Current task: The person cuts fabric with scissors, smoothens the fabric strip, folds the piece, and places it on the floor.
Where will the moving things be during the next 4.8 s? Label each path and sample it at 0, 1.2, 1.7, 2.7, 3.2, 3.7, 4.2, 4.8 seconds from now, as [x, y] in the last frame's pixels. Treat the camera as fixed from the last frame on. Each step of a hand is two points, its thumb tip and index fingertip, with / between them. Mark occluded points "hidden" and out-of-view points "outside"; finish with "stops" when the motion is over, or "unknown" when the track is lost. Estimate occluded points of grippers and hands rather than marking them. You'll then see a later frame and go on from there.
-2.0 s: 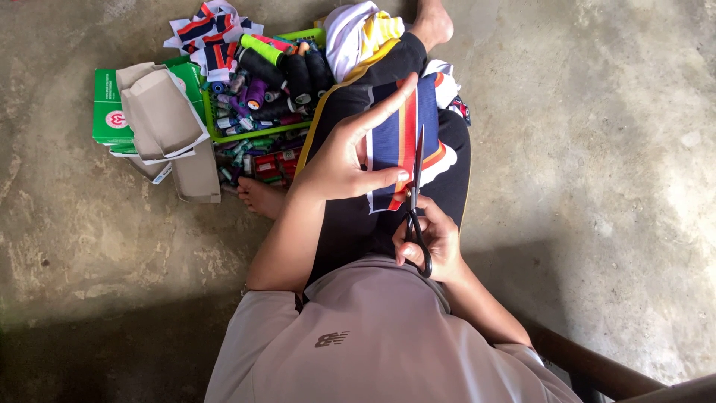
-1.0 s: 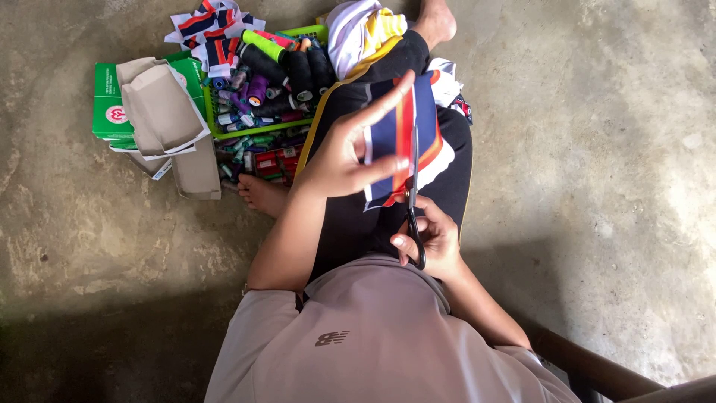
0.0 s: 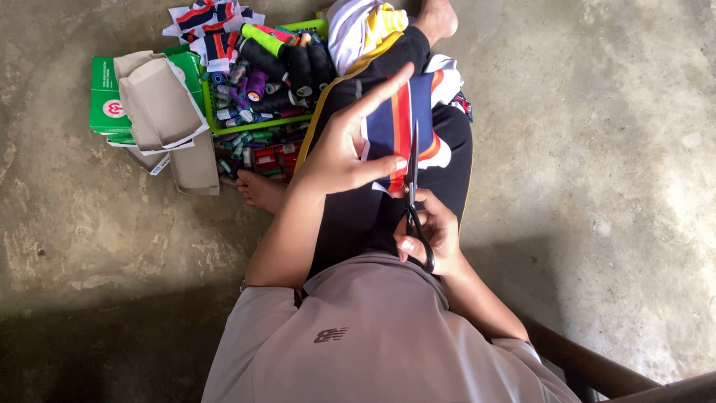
black-handled scissors: [412, 196] [411, 200] [410, 201] [411, 173] [429, 205] [432, 165] [411, 182] [433, 195]
navy, red and white striped fabric strip: [403, 129] [402, 138] [401, 139] [381, 182] [416, 154] [395, 137] [388, 177] [402, 96]
left hand: [402, 159]/[410, 76] [401, 172]/[403, 81] [401, 178]/[402, 84] [373, 185]/[383, 176] [407, 207]/[430, 189] [400, 141]/[418, 137] [384, 163]/[399, 166] [405, 106]/[412, 41]
right hand: [398, 239]/[394, 197] [392, 239]/[393, 200] [390, 238]/[393, 200] [394, 192]/[407, 173] [407, 207]/[431, 181] [405, 187]/[426, 158] [402, 213]/[417, 182] [446, 251]/[438, 186]

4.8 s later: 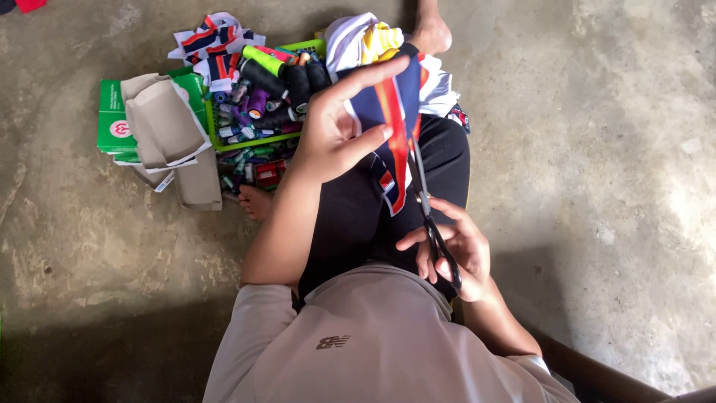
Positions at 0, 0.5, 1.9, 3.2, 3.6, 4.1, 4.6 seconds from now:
black-handled scissors: [426, 210] [421, 206] [413, 202] [407, 209] [428, 187] [401, 177] [473, 134]
navy, red and white striped fabric strip: [392, 118] [388, 127] [392, 139] [393, 144] [363, 140] [378, 205] [415, 99]
left hand: [394, 126]/[398, 67] [399, 134]/[404, 77] [398, 169]/[398, 84] [399, 177]/[399, 90] [359, 108]/[353, 74] [368, 191]/[375, 183] [411, 152]/[416, 130]
right hand: [440, 265]/[431, 201] [449, 261]/[425, 203] [422, 257]/[418, 197] [406, 258]/[414, 204] [385, 226]/[434, 183] [397, 209]/[406, 182] [438, 154]/[483, 129]

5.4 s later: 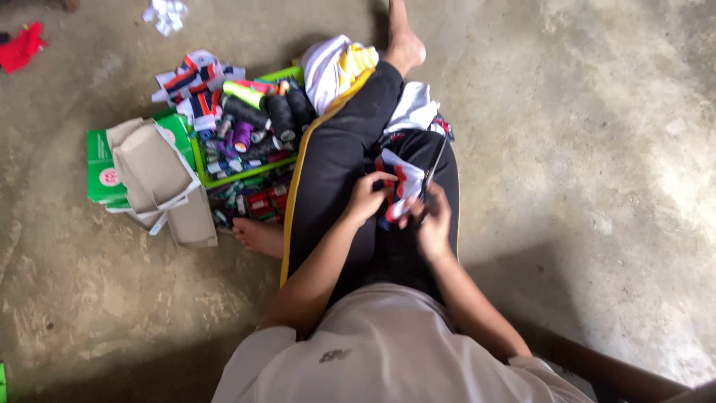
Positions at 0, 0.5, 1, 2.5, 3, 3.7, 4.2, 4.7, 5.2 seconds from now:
black-handled scissors: [430, 179] [416, 190] [414, 215] [396, 226] [398, 230] [399, 232] [446, 185] [441, 187] [471, 172]
navy, red and white striped fabric strip: [399, 185] [391, 182] [374, 164] [375, 174] [376, 174] [378, 179] [410, 204] [389, 178] [389, 211]
left hand: [393, 190]/[398, 178] [385, 172]/[382, 154] [383, 162]/[377, 124] [379, 203]/[383, 134] [380, 211]/[386, 134] [383, 212]/[387, 137] [415, 223]/[429, 204] [376, 176]/[395, 151] [383, 207]/[389, 198]
right hand: [410, 197]/[421, 184] [405, 210]/[415, 187] [430, 262]/[416, 209] [403, 277]/[400, 221] [399, 278]/[403, 225] [397, 278]/[403, 228] [417, 221]/[438, 189] [419, 193]/[444, 160] [445, 190]/[471, 169]

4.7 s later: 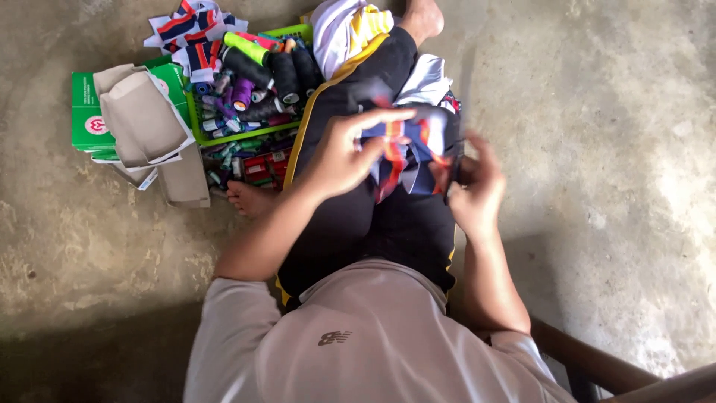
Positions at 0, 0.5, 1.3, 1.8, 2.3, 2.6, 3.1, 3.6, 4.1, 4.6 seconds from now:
black-handled scissors: [456, 162] [486, 150] [414, 200] [410, 195] stops
navy, red and white striped fabric strip: [405, 148] [397, 183] [396, 134] [402, 138] [404, 130] [401, 126] [401, 126] [401, 124] [402, 129] [402, 130]
left hand: [393, 143]/[418, 117] [391, 178]/[398, 170] [404, 139]/[413, 92] [405, 162]/[417, 106] [402, 172]/[415, 88] [403, 168]/[409, 80] [405, 161]/[411, 77] [400, 168]/[406, 71] [399, 173]/[408, 75] [403, 177]/[408, 77]
right hand: [433, 167]/[463, 134] [456, 166]/[486, 147] [407, 248]/[410, 191] [399, 246]/[406, 183] [397, 250]/[407, 187] [402, 248]/[401, 186] [399, 245]/[401, 186] [393, 235]/[403, 181] stops

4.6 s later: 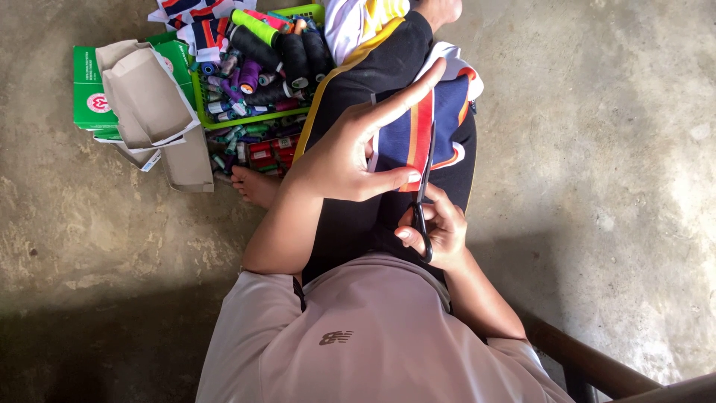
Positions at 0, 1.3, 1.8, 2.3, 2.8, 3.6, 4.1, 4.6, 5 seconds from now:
black-handled scissors: [422, 190] [488, 143] [448, 170] [431, 195] [425, 198] [421, 197] [423, 205] [418, 210] [419, 210]
navy, red and white striped fabric strip: [423, 125] [421, 133] [412, 187] [398, 122] [405, 117] [408, 129] [410, 140] [407, 148] [408, 147]
left hand: [421, 175]/[434, 68] [403, 128]/[417, 127] [390, 177]/[404, 163] [407, 121]/[422, 70] [415, 122]/[430, 63] [408, 164]/[429, 74] [411, 178]/[430, 87] [414, 186]/[427, 98] [411, 192]/[431, 99]
right hand: [399, 231]/[416, 182] [442, 177]/[489, 146] [439, 202]/[451, 174] [415, 238]/[427, 188] [415, 245]/[416, 193] [405, 245]/[413, 188] [403, 254]/[416, 195] [393, 252]/[414, 193] [398, 256]/[415, 196]

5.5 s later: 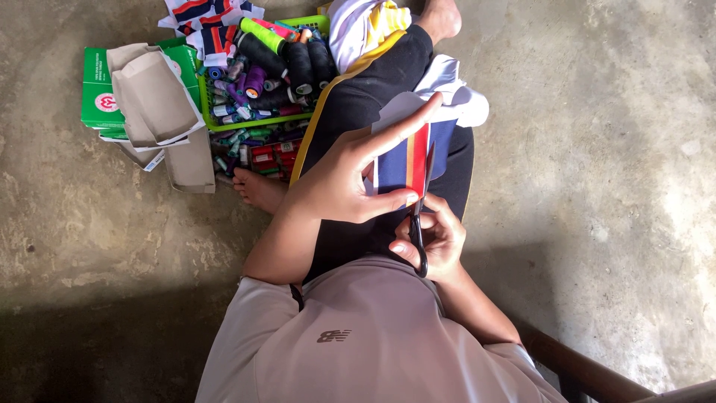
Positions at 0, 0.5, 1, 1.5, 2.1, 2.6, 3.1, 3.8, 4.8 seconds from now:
black-handled scissors: [420, 208] [419, 205] [418, 204] [411, 200] [403, 183] [436, 167] [475, 144] [425, 190] [428, 190]
navy, red and white striped fabric strip: [414, 146] [414, 142] [415, 142] [402, 142] [388, 194] [405, 157] [402, 157] [398, 116] [417, 134]
left hand: [417, 192]/[433, 103] [415, 190]/[433, 102] [416, 190]/[434, 103] [416, 159]/[421, 86] [388, 185]/[388, 172] [399, 141]/[407, 122] [396, 132]/[402, 109] [400, 126]/[419, 66] [410, 177]/[440, 79]
right hand: [393, 245]/[418, 191] [395, 240]/[418, 187] [394, 238]/[419, 187] [384, 222]/[415, 187] [392, 206]/[401, 175] [419, 176]/[444, 142] [441, 172]/[475, 142] [418, 233]/[413, 190] [412, 238]/[413, 189]

